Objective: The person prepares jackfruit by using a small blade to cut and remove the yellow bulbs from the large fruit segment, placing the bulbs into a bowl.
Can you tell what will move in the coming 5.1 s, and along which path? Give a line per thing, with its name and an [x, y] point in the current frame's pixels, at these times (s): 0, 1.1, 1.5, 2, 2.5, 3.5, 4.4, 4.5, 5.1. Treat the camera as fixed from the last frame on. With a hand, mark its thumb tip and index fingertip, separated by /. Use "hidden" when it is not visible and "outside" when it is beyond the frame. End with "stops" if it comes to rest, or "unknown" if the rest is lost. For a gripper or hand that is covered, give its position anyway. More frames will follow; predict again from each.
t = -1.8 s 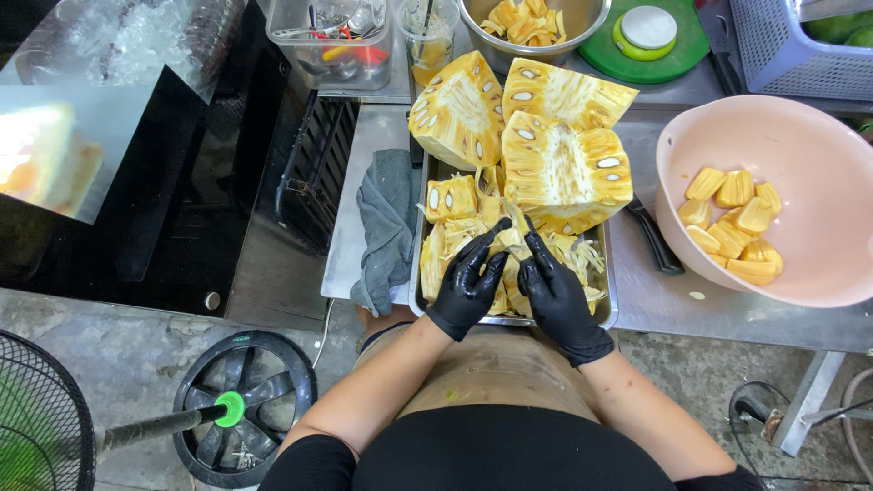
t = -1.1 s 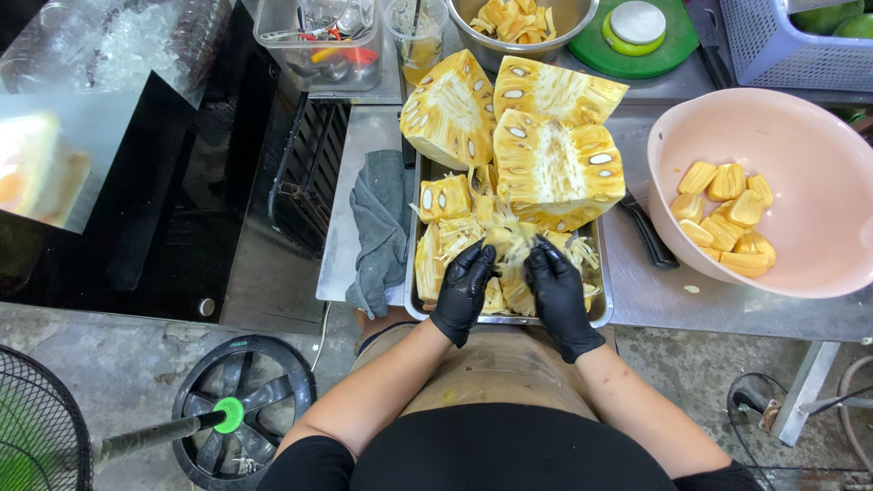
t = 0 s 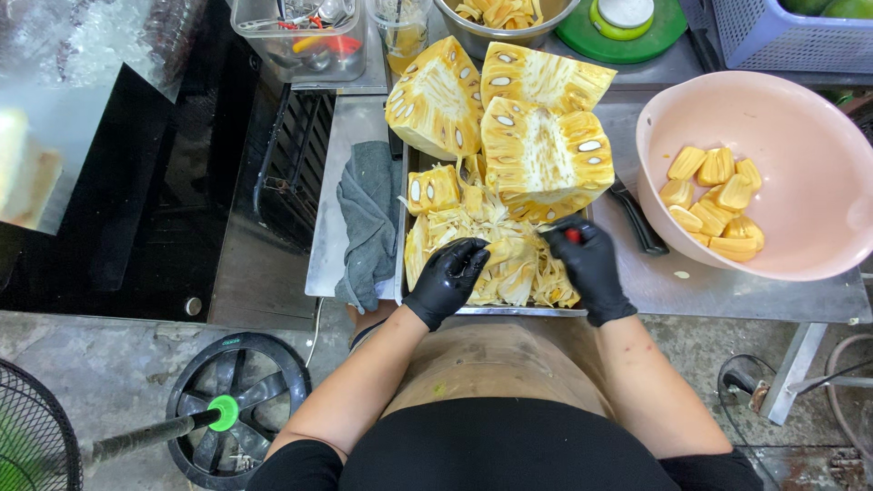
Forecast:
small red-handled knife: [567, 235] [537, 265] [531, 256] [537, 256] [564, 274] [533, 262] [580, 254] [587, 254] [560, 266]
thin yellow jackfruit bulb: [501, 251] [492, 248] [494, 245] [497, 242] [497, 269] [495, 255] [518, 10] outside hidden
plump yellow jackfruit bulb: hidden hidden hidden hidden hidden hidden [485, 259] [485, 259] [482, 278]
left hand: [484, 256]/[484, 249] [491, 255]/[492, 256] [494, 259]/[495, 255] [488, 260]/[492, 236] [481, 275]/[494, 261] [492, 265]/[489, 251] [490, 33]/[485, 19] [501, 7]/[489, 1] [467, 293]/[490, 265]
right hand: [545, 233]/[546, 230] [509, 275]/[506, 249] [500, 268]/[509, 263] [502, 271]/[508, 250] [558, 253]/[545, 244] [505, 265]/[518, 255] [568, 257]/[567, 229] [571, 256]/[572, 229] [539, 266]/[535, 247]

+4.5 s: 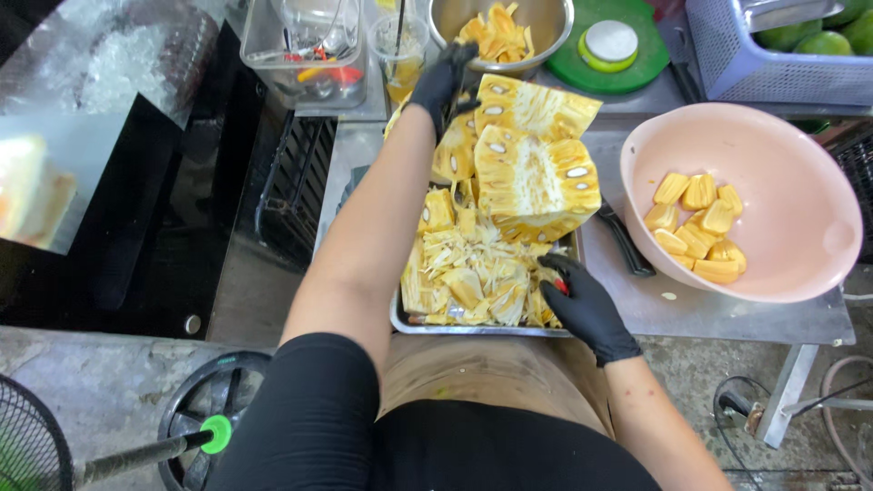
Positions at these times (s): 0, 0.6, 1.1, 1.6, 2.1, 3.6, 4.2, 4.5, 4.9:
small red-handled knife: [561, 285] [534, 297] [510, 286] [510, 291] [475, 305] hidden [515, 280] [471, 303] [472, 295]
plump yellow jackfruit bulb: [464, 286] [460, 309] [456, 280] [440, 268] [447, 274] [449, 280] [437, 273] [436, 276] [436, 281]
left hand: [475, 55]/[464, 48] [445, 324]/[468, 296] [462, 301]/[458, 249] [469, 289]/[441, 233] [463, 293]/[455, 256] [466, 296]/[452, 265] [464, 291]/[448, 257] [458, 287]/[439, 252] [457, 287]/[438, 255]
right hand: [545, 287]/[546, 261] [513, 298]/[510, 278] [485, 294]/[486, 260] [507, 273]/[489, 262] [479, 318]/[471, 275] [477, 292]/[468, 257] [518, 294]/[513, 268] [474, 316]/[471, 273] [474, 304]/[468, 262]

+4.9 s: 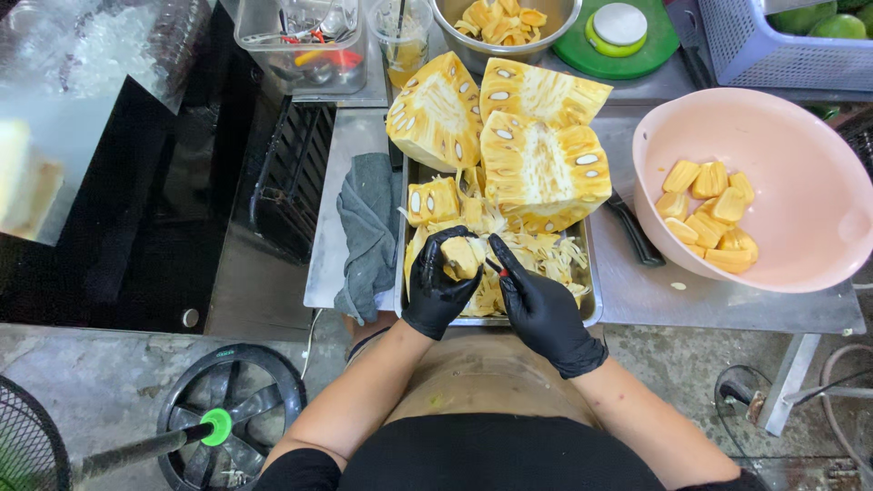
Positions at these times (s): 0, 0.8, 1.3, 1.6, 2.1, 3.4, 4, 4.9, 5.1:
small red-handled knife: [499, 270] [533, 260] [507, 249] [506, 246] [507, 255] [482, 277] [528, 252] [568, 220] [540, 241]
plump yellow jackfruit bulb: [461, 256] [448, 246] [455, 236] [459, 242] [465, 243] [461, 250] [480, 257] [462, 255] [464, 256]
left hand: [480, 263]/[461, 230] [418, 226]/[462, 222] [455, 244]/[443, 219] [462, 256]/[447, 220] [467, 260]/[448, 221] [440, 231]/[469, 220] [483, 276]/[478, 227] [441, 241]/[462, 225] [448, 244]/[465, 225]
right hand: [500, 279]/[494, 236] [522, 268]/[529, 232] [479, 260]/[484, 248] [476, 267]/[482, 245] [481, 269]/[488, 251] [486, 277]/[475, 254] [505, 266]/[500, 239] [546, 241]/[536, 238] [523, 250]/[520, 237]

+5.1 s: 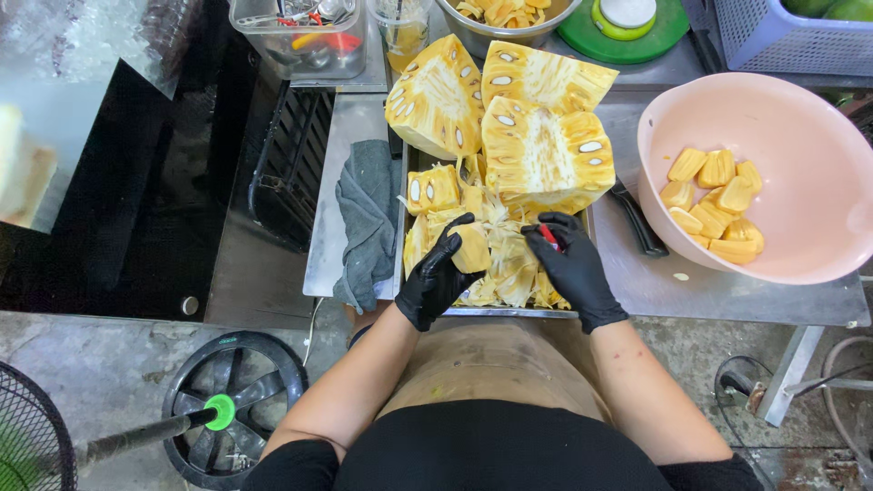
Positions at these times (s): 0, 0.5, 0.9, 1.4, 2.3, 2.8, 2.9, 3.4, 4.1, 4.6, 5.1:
small red-handled knife: [546, 233] [569, 209] [555, 232] [523, 237] [571, 232] [525, 263] [521, 265] [534, 260] [536, 243] [532, 235] [549, 217]
plump yellow jackfruit bulb: [469, 248] [471, 247] [468, 232] [487, 239] [469, 236] [484, 232] [487, 235] [476, 240] [482, 249] [473, 247] [460, 247]
left hand: [452, 236]/[470, 217] [460, 231]/[481, 221] [446, 220]/[486, 219] [477, 255]/[477, 216] [455, 235]/[475, 216] [482, 249]/[482, 205] [485, 258]/[484, 207] [466, 240]/[483, 215] [472, 245]/[487, 227] [468, 234]/[488, 222] [454, 230]/[487, 223]
right hand: [529, 242]/[526, 229] [541, 222]/[541, 214] [536, 245]/[541, 226] [497, 254]/[507, 218] [555, 237]/[549, 230] [530, 257]/[509, 244] [532, 266]/[513, 237] [507, 270]/[506, 232] [519, 257]/[520, 251] [505, 260]/[512, 225] [520, 231]/[524, 223]

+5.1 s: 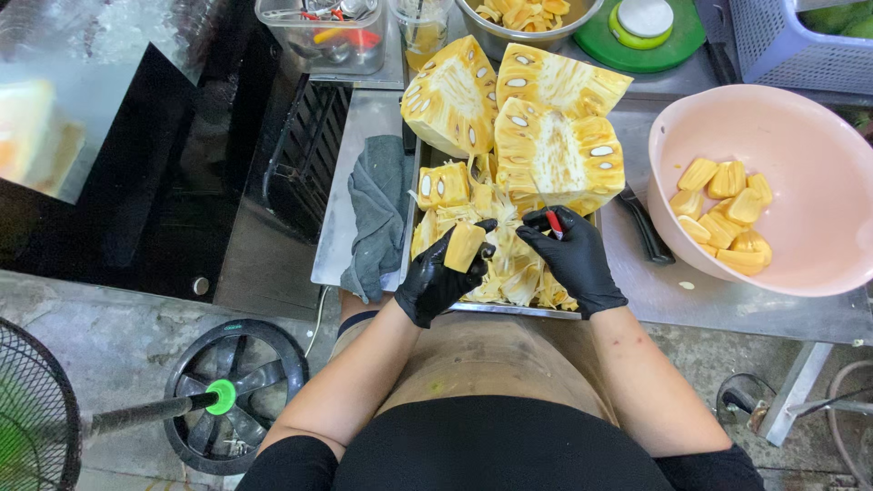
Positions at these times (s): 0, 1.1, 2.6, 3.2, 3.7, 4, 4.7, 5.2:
small red-handled knife: [554, 221] [550, 224] [565, 239] [524, 243] [551, 244] [524, 246] [525, 253] [566, 234]
plump yellow jackfruit bulb: [464, 247] hidden [720, 200] stops
yellow jackfruit bulb: hidden [490, 226] [527, 228] [486, 223] [479, 230] [488, 245] [491, 260] [475, 241]
left hand: [460, 230]/[492, 224] [484, 235]/[492, 206] [530, 248]/[530, 204] [488, 236]/[491, 213] [463, 220]/[483, 215] [480, 231]/[491, 225] [482, 233]/[497, 252] [460, 221]/[490, 222]
right hand: [525, 233]/[529, 225] [527, 228]/[533, 228] [530, 248]/[538, 218] [501, 249]/[508, 222] [526, 247]/[527, 232] [504, 257]/[500, 227] [507, 266]/[503, 241] [553, 239]/[546, 220]

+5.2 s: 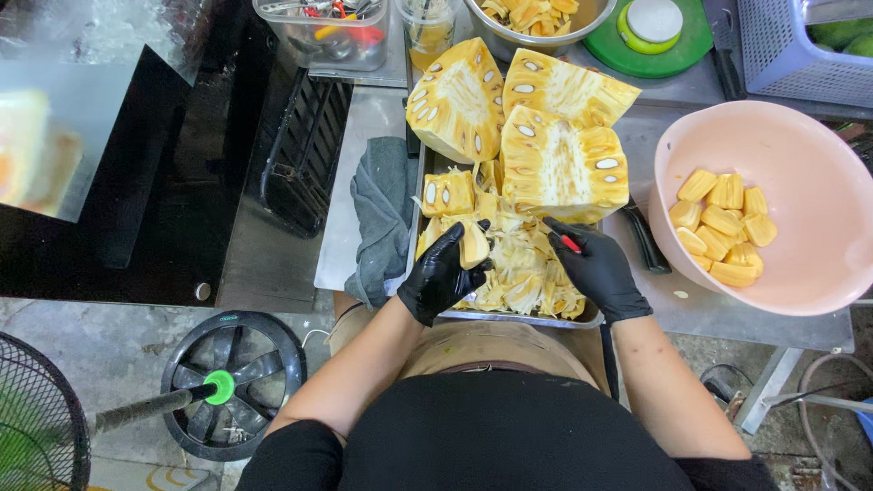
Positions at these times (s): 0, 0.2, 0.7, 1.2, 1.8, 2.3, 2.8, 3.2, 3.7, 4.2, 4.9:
small red-handled knife: [566, 241] [551, 246] [565, 233] [562, 232] [609, 233] [614, 263] [535, 260] [566, 264] [543, 276] [561, 263] [599, 231]
yellow jackfruit bulb: [473, 245] [478, 257] [450, 250] [452, 247] [581, 255] [741, 236] stops
fibrous jackfruit chunk: hidden hidden hidden hidden hidden [472, 241] [500, 256] [531, 255] [514, 270] [521, 272] [496, 259]
left hand: [460, 227]/[489, 227] [474, 245]/[498, 240] [454, 231]/[507, 236] [460, 228]/[505, 236] [546, 242]/[548, 204] [437, 291]/[448, 243] [495, 275]/[518, 244] [508, 280]/[538, 230] [515, 292]/[520, 245] [516, 289]/[524, 243] [488, 285]/[495, 236]
right hand: [552, 246]/[546, 226] [526, 246]/[524, 217] [543, 238]/[541, 217] [546, 257]/[548, 223] [594, 237]/[583, 229] [590, 262]/[604, 236] [515, 272]/[527, 243] [550, 266]/[556, 250] [520, 293]/[536, 252] [552, 290]/[535, 259] [573, 258]/[578, 235]

